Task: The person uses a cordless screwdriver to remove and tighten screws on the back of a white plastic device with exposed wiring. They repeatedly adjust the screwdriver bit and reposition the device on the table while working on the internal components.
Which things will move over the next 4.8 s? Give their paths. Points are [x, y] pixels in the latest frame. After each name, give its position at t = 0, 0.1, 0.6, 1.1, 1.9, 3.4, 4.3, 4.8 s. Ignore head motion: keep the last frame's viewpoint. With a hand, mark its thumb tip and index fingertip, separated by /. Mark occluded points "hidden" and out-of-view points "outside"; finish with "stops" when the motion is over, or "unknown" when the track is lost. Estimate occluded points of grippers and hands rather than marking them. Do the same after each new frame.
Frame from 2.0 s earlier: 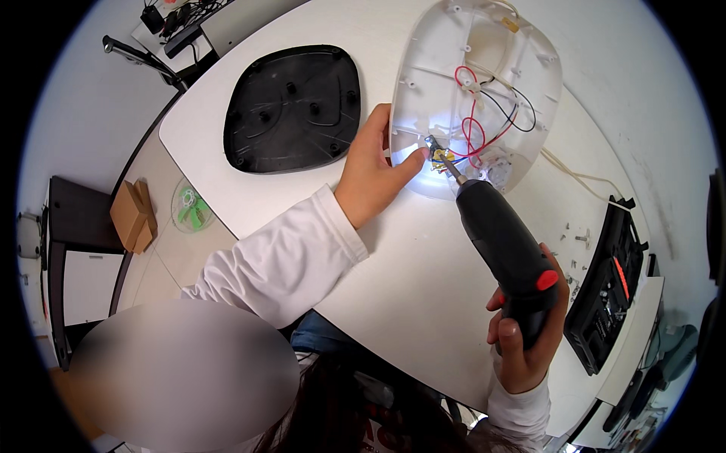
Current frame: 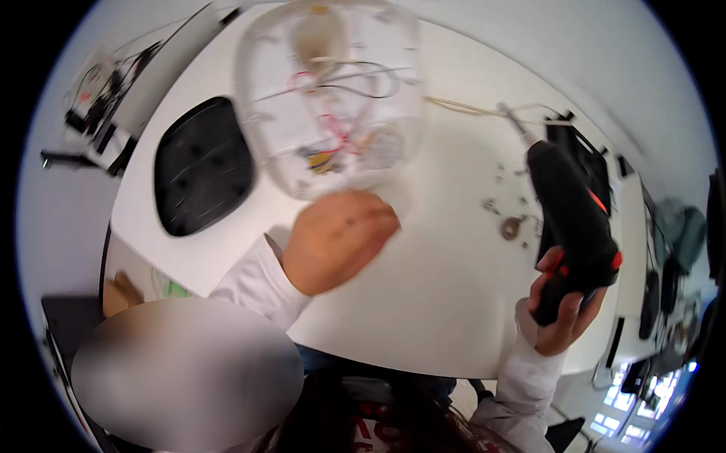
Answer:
black and red cordless screwdriver: [573, 221] [610, 232] [554, 269] [546, 267] [482, 287] [416, 241] [405, 237] [415, 230]
left hand: [380, 232]/[387, 225] [435, 249]/[447, 247] [495, 210]/[501, 205] [495, 208]/[499, 203] [341, 203]/[352, 180] [306, 157]/[307, 144] stops
right hand: [578, 299]/[587, 234] [608, 297]/[611, 250] [546, 313]/[569, 272] [542, 318]/[558, 271] [473, 342]/[512, 288] [430, 298]/[448, 230] [422, 300]/[445, 231] [421, 294]/[449, 226]

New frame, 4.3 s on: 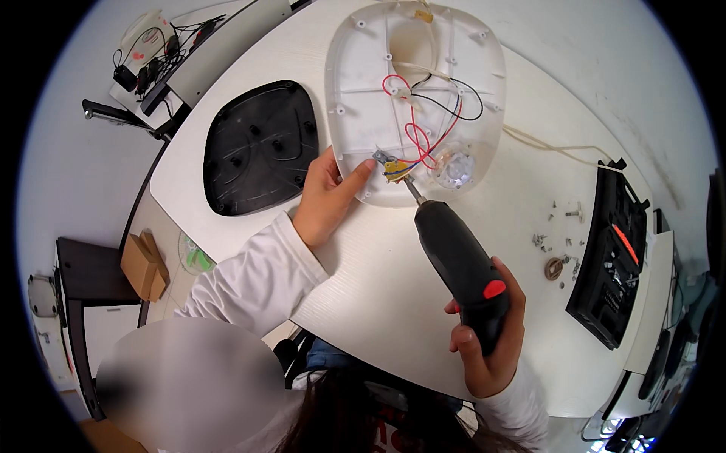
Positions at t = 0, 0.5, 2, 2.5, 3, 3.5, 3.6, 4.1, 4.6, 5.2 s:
black and red cordless screwdriver: [459, 260] [471, 255] [473, 259] [477, 262] [508, 269] [570, 284] [577, 285] [587, 292] [594, 294] [593, 295]
left hand: [372, 162]/[373, 148] [370, 165]/[372, 152] [369, 165]/[371, 151] [369, 166]/[371, 152] [355, 191]/[334, 149] [398, 203]/[410, 189] [399, 203]/[409, 189] [398, 201]/[403, 193] [391, 202]/[394, 195] [512, 260]/[517, 256]
right hand: [464, 324]/[497, 260] [466, 318]/[501, 256] [475, 320]/[504, 258] [479, 322]/[506, 261] [543, 323]/[524, 272] [588, 331]/[566, 303] [591, 335]/[571, 308] [596, 342]/[579, 314] [601, 344]/[586, 317] [601, 344]/[585, 315]

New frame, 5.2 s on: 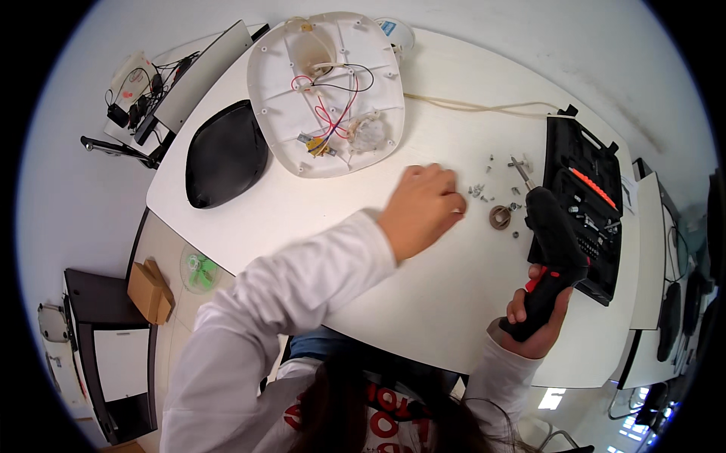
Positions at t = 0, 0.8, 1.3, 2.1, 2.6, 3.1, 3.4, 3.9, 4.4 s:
black and red cordless screwdriver: [557, 240] [568, 241] [560, 243] [460, 285] [464, 279] stops
left hand: [454, 216]/[456, 210] [476, 207]/[482, 200] [411, 214]/[417, 207] [399, 245]/[408, 236] [404, 243]/[413, 236] [409, 243]/[417, 237] [412, 244]/[418, 238] [413, 244]/[419, 237] [419, 245]/[426, 239]
right hand: [576, 291]/[551, 262] [581, 293]/[561, 263] [561, 306]/[546, 269] [496, 326]/[494, 271] [500, 304]/[514, 272] [605, 244]/[604, 237] [601, 248]/[601, 243] [614, 248]/[614, 242] [606, 258]/[612, 244]

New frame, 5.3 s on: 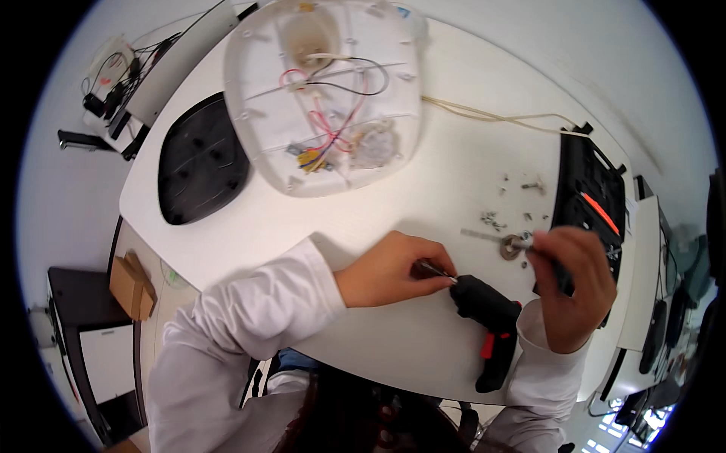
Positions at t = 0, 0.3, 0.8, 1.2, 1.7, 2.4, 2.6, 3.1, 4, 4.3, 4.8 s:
thin black drill bit with silver shank: [497, 238] [449, 150] [407, 138] stops
left hand: [445, 284]/[448, 275] [434, 287]/[438, 277] [401, 265]/[406, 224] [402, 265]/[405, 227] stops
right hand: [534, 249]/[540, 236] [487, 158]/[487, 138] [445, 158]/[445, 143] [439, 159]/[439, 148] [437, 161]/[436, 150] [436, 158]/[437, 148] [435, 157]/[433, 148] [439, 156]/[435, 150] [437, 172]/[436, 148] [434, 176]/[433, 147] [441, 164]/[437, 149]

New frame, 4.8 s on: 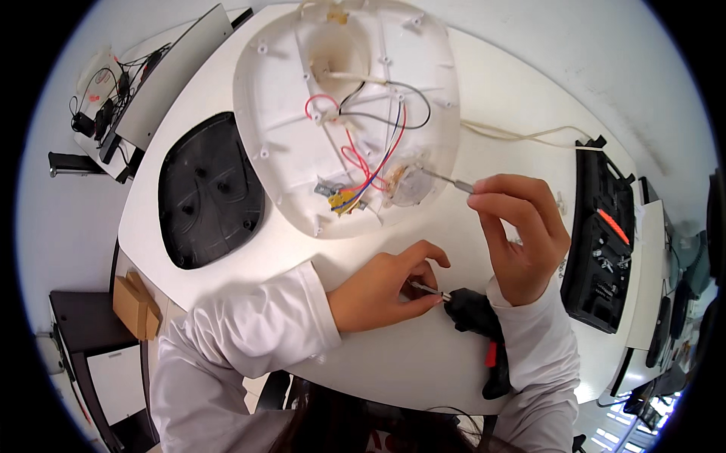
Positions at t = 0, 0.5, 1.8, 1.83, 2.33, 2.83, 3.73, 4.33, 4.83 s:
thin black drill bit with silver shank: [449, 180] [693, 266] [706, 266] [706, 266] [700, 265] [621, 289] [613, 289] hidden hidden
left hand: [435, 302]/[441, 268] [432, 295]/[437, 264] [419, 294]/[425, 262] [419, 294]/[425, 262] [415, 290]/[415, 276] [419, 285]/[419, 276] [418, 285]/[418, 275] [422, 297]/[424, 289] [400, 281]/[413, 261]

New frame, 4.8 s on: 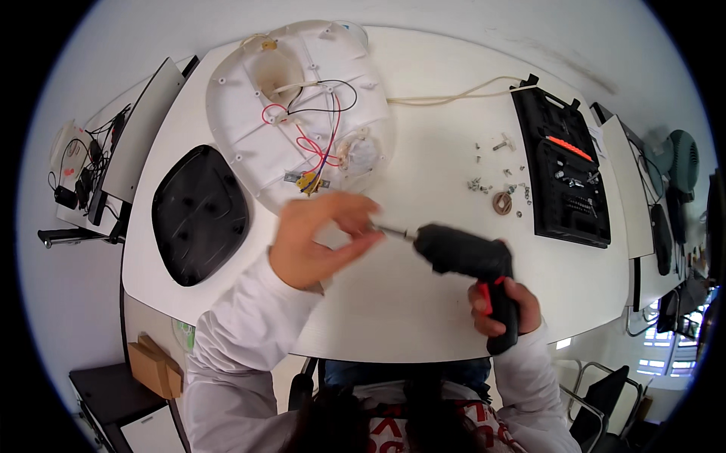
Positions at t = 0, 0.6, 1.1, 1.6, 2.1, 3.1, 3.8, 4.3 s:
black and red cordless screwdriver: [471, 258] [413, 239] [408, 241] [405, 241] [408, 241] [409, 241] [397, 233] [402, 232]
left hand: [370, 233]/[372, 208] [250, 150]/[246, 128] [260, 156]/[249, 136] unknown
right hand: [517, 280]/[473, 270] [408, 290]/[433, 239] [405, 290]/[429, 239] [400, 291]/[427, 239] [401, 292]/[429, 239] [401, 291]/[431, 237] [399, 287]/[436, 223] [405, 285]/[441, 222]

